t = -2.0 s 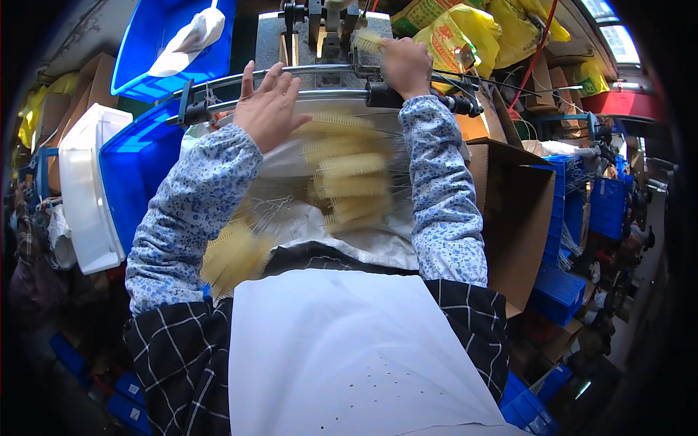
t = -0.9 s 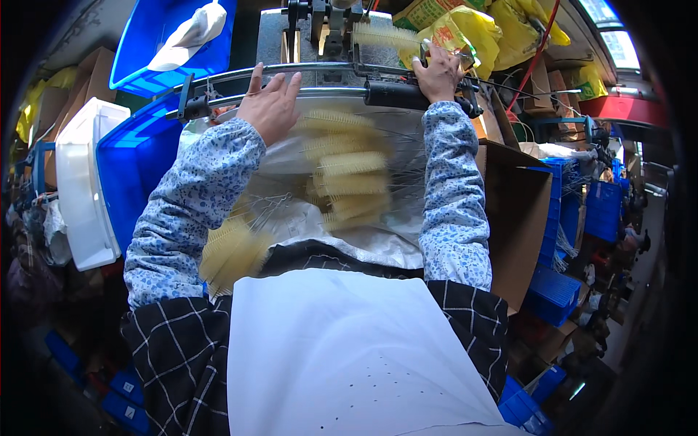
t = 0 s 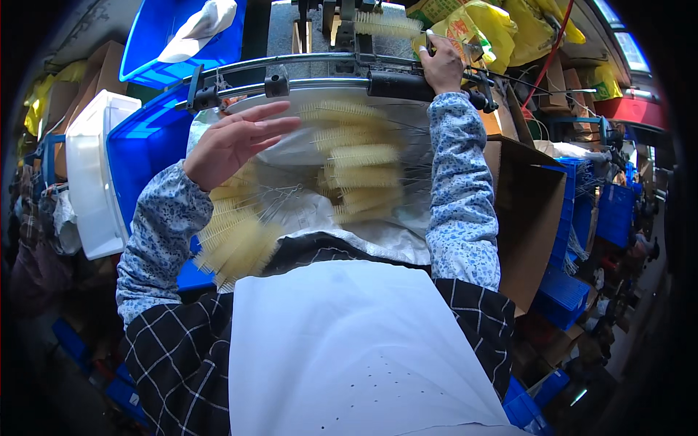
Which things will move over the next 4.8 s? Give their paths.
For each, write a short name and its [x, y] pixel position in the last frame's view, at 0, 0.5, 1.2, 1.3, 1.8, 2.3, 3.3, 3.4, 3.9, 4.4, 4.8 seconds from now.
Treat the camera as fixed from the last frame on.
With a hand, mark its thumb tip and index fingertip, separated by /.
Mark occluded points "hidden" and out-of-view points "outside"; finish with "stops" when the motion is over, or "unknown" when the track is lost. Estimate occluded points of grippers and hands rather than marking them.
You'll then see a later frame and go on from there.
yellow bottle brush: [388, 25] [334, 20] [386, 26] [400, 28] [400, 65] [347, 142] stops
yellow bottle brush: hidden [229, 177] [221, 170] [218, 168] [212, 145] [373, 40] [394, 29] [394, 27] [389, 26] [389, 27] [376, 22]
sliding machine carriage with black grip: [399, 85] [343, 81] [396, 84] [411, 86] [411, 88] [411, 88] [411, 88] [407, 86] [402, 84] [402, 86] [389, 82]
left hand: [262, 129]/[284, 108] [235, 128]/[248, 109] [203, 178]/[201, 160] [193, 172]/[192, 156] [166, 149]/[168, 118] [186, 176]/[175, 149] [176, 194]/[172, 187] [174, 207]/[168, 198] [259, 155]/[269, 115] [290, 150]/[296, 103] [210, 128]/[263, 105]
right hand: [419, 45]/[427, 31] [371, 38]/[380, 24] [419, 46]/[424, 33] [432, 45]/[434, 35] [455, 79]/[448, 71] [392, 64]/[386, 48] [410, 34]/[408, 19] [426, 44]/[435, 28] [425, 48]/[433, 34] [425, 48]/[432, 34] [412, 44]/[419, 29]

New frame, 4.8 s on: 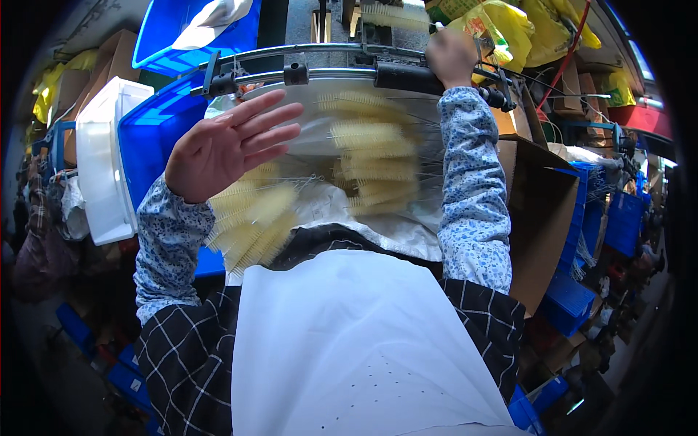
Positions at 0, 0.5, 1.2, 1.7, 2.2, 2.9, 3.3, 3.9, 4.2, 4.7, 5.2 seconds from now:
yellow bottle brush: [395, 16] [339, 12] [413, 21] [422, 25] [403, 59] [362, 134] stops
yellow bottle brush: hidden [275, 198] [260, 194] [215, 177] [328, 143] [408, 30] [407, 25] [413, 22] [392, 18] [339, 11] [409, 21]
yellow bottle brush: hidden hidden hidden hidden hidden [224, 201] [219, 181] [178, 161] [162, 166] [175, 159] [167, 158]
sliding machine carriage with black grip: [407, 76] [345, 71] [426, 80] [428, 81] [428, 81] [428, 81] [428, 81] [425, 81] [404, 78] [342, 71] [421, 80]
left hand: [228, 113]/[281, 93] [282, 203]/[293, 156] [251, 211]/[260, 193] [157, 192]/[163, 162] [307, 161]/[303, 124] [192, 204]/[191, 190] [186, 182]/[179, 170] [133, 168]/[129, 158] [118, 180]/[114, 169] [127, 169]/[121, 157] [116, 171]/[112, 158]
right hand: [431, 40]/[438, 26] [378, 30]/[383, 20] [446, 44]/[451, 30] [473, 44]/[470, 37] [355, 138]/[349, 123] [427, 43]/[421, 29] [425, 33]/[417, 20] [446, 43]/[454, 30] [427, 39]/[433, 26] [376, 31]/[385, 15] [444, 41]/[447, 29]

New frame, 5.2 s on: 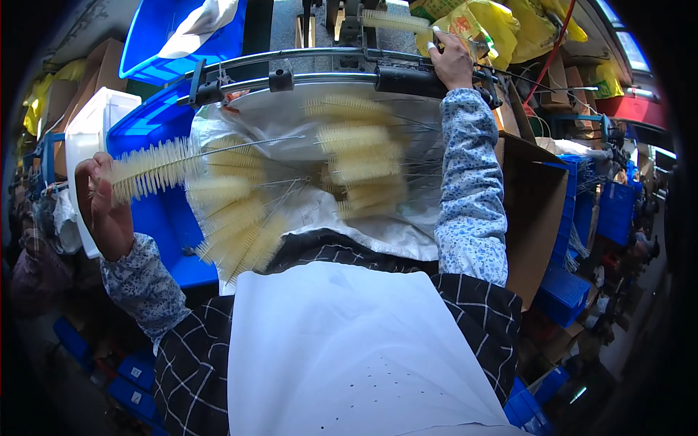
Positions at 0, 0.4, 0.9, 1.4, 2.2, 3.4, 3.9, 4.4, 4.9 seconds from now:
yellow bottle brush: [395, 22] [413, 23] [390, 65] [353, 137] [353, 137] [353, 137] [353, 137] hidden hidden
yellow bottle brush: [155, 169] [225, 133] [320, 107] [392, 30] [390, 23] [322, 17] [385, 21] [425, 33] [357, 144]
yellow bottle brush: hidden hidden hidden [222, 195] [191, 179] [162, 173] [160, 169] [257, 139] [364, 55]
sliding machine carriage with black grip: [409, 81] [416, 83] [416, 83] [416, 83] [416, 83] [329, 76] [399, 81] [418, 84] [418, 84]
left hand: [103, 183]/[99, 170] [165, 123]/[168, 97] [300, 124]/[294, 87] [211, 208]/[207, 184] [161, 207]/[160, 175] [104, 209]/[97, 164] [108, 203]/[101, 162] [197, 143]/[202, 118] [238, 147]/[227, 109]
right hand: [431, 41]/[434, 29] [465, 43]/[461, 37] [355, 112]/[346, 92] [415, 41]/[408, 28] [410, 32]/[398, 17] [362, 35]/[369, 22] [421, 41]/[426, 28] [471, 60]/[467, 53] [381, 75]/[376, 57]

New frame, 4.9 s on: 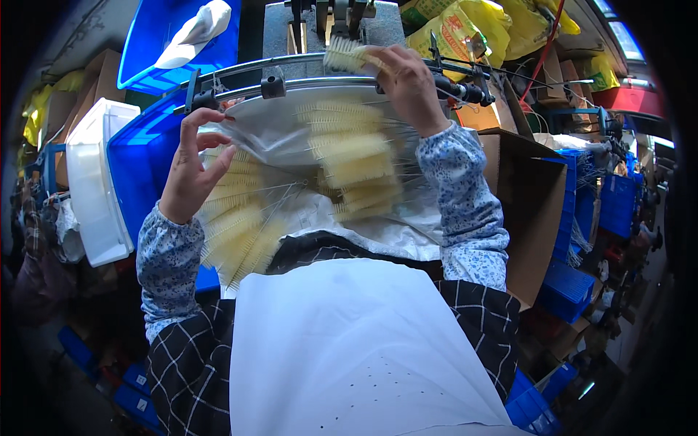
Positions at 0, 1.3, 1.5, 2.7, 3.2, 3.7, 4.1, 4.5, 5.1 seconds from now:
yellow bottle brush: [351, 58] [378, 23] [378, 24] [314, 21] [388, 26] [400, 50] [347, 145] stops
yellow bottle brush: hidden [193, 189] [190, 189] [152, 188] [144, 184] [254, 129] [316, 97] [378, 31] [374, 32]
sliding machine carriage with black grip: [410, 85] [410, 85] [410, 85] [321, 79] [402, 83] stops
left hand: [231, 154]/[219, 118] [171, 198]/[164, 178] [168, 200]/[161, 179] [101, 191]/[108, 167] [93, 189]/[105, 165] [205, 111]/[232, 93] [277, 141]/[279, 113] [228, 195]/[220, 178] [224, 194]/[222, 174]
right hand: [369, 77]/[362, 59] [394, 31]/[380, 19] [396, 31]/[386, 17] [355, 36]/[361, 25] [428, 38]/[430, 28] [455, 69]/[451, 59] [339, 100]/[337, 84] [397, 42]/[389, 30] [395, 44]/[384, 31]

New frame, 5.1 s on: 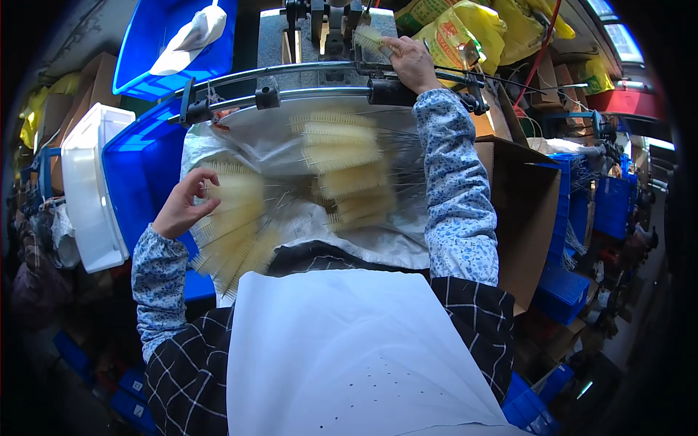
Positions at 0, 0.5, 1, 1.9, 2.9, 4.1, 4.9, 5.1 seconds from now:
yellow bottle brush: [371, 39] [384, 34] [368, 31] [367, 30] [345, 155] stops
yellow bottle brush: [229, 190] [202, 178] [136, 177] [139, 178] [321, 123] [373, 31] [365, 29] [332, 26]
yellow bottle brush: hidden hidden hidden hidden hidden [248, 213] [140, 264] [165, 255]
sliding machine carriage with black grip: [398, 92] [397, 93] [381, 91] [383, 90] [401, 92] [401, 92] [377, 89] [344, 87]
left hand: [217, 202]/[215, 182] [167, 190]/[164, 175] [98, 215]/[91, 197] [94, 217]/[89, 199] [278, 226]/[276, 203] [233, 230]/[231, 208] [94, 291]/[81, 255] [117, 279]/[101, 240]
right hand: [392, 52]/[381, 39] [408, 47]/[411, 27] [403, 51]/[409, 35] [403, 49]/[408, 35] [351, 123]/[342, 103] [385, 38]/[382, 26] [398, 49]/[405, 33] [370, 44]/[377, 29]

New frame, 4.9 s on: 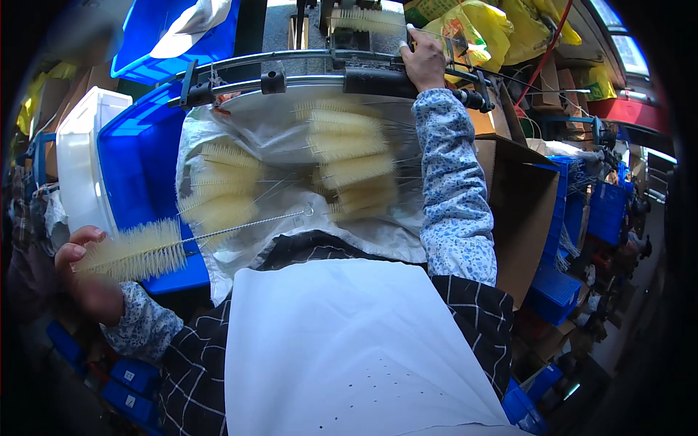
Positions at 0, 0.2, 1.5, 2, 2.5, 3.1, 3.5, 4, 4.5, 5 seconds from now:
yellow bottle brush: [369, 21] [336, 16] hidden hidden hidden hidden hidden hidden hidden hidden
yellow bottle brush: [136, 252] [162, 242] [318, 158] [385, 35] [380, 29] [392, 25] [374, 22] [322, 15] [394, 26] [379, 82]
yellow bottle brush: hidden hidden hidden [226, 191] [226, 191] [186, 204] [129, 227] [152, 208] [169, 168] [286, 126]
sliding machine carriage with black grip: [378, 82] [345, 78] [402, 84] [402, 84] [402, 84] [403, 85] [385, 81] [326, 76] [406, 86] [416, 90]
left hand: [89, 280]/[77, 244] [114, 267]/[98, 228] [276, 173]/[279, 154] [207, 204]/[195, 176] [209, 222]/[195, 204] [162, 217]/[157, 201] [82, 234]/[87, 217] [102, 210]/[105, 191] [122, 183]/[122, 159] [236, 125]/[237, 99]
right hand: [401, 42]/[409, 27] [373, 36]/[381, 21] [422, 131]/[406, 96] [407, 47]/[399, 31] [396, 41]/[388, 27] [424, 47]/[436, 30] [406, 42]/[414, 27] [361, 34]/[367, 23] [433, 42]/[436, 33] [445, 89]/[436, 73]

